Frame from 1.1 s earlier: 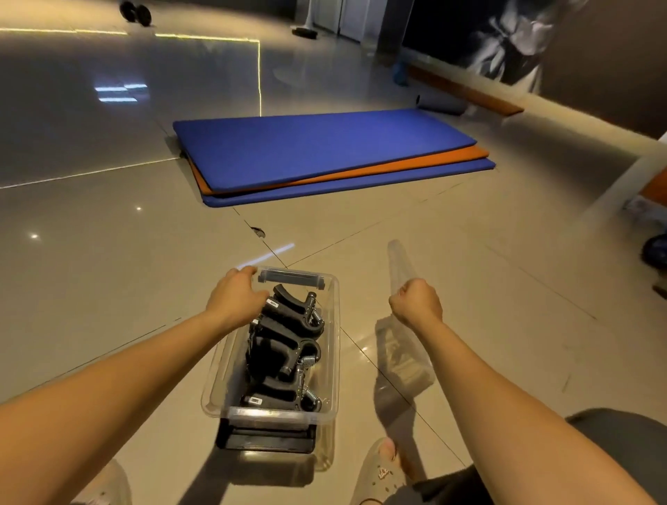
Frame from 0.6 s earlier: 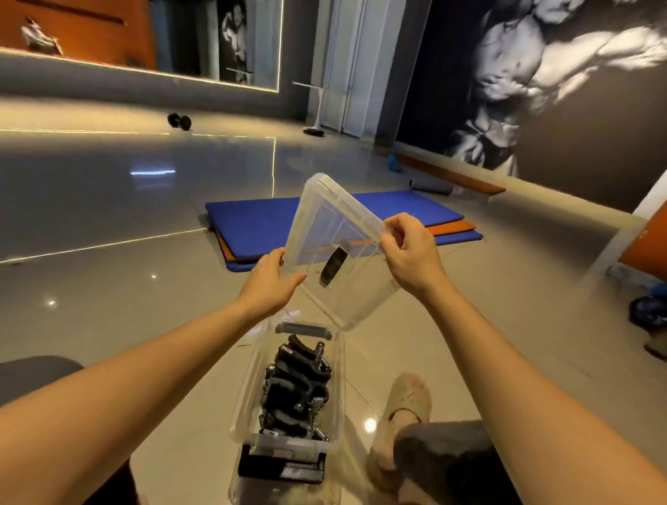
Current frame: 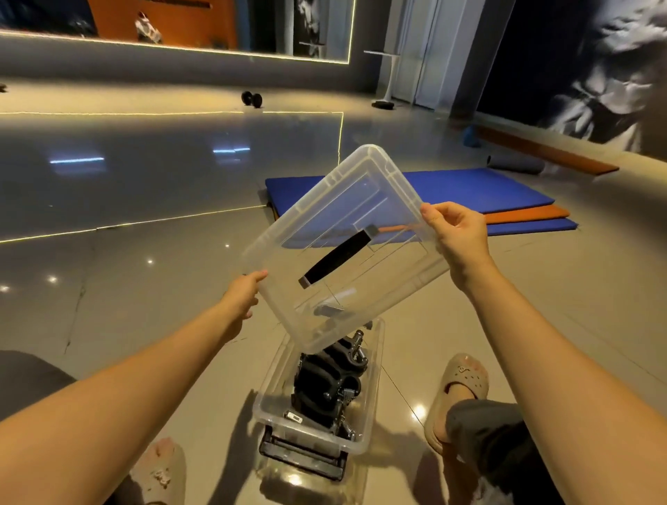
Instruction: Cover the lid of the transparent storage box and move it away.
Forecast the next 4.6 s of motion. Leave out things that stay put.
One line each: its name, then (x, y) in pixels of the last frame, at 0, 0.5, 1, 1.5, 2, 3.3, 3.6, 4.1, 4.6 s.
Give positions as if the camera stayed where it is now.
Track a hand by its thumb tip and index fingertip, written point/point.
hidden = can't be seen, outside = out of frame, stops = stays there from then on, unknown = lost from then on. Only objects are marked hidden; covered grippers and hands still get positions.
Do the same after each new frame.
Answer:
transparent lid with black handle: (344, 252) (332, 294) (333, 367) (331, 366) (329, 364) (322, 363) (320, 363) (252, 490) hidden
transparent storage box containing hand grippers: (323, 387) (323, 387) (323, 387) (332, 388) (330, 385) (322, 380) (318, 381) (251, 493) outside
left hand: (264, 273)/(261, 276) (265, 336)/(263, 337) (299, 423)/(293, 436) (292, 410)/(293, 429) (301, 408)/(283, 453) (284, 416)/(280, 423) (288, 414)/(278, 423) outside unknown
right hand: (423, 204)/(417, 211) (383, 231)/(384, 244) (357, 302)/(353, 301) (352, 309)/(349, 311) (344, 314)/(346, 305) (343, 317)/(345, 313) (341, 317)/(343, 312) (248, 385)/(251, 384) outside

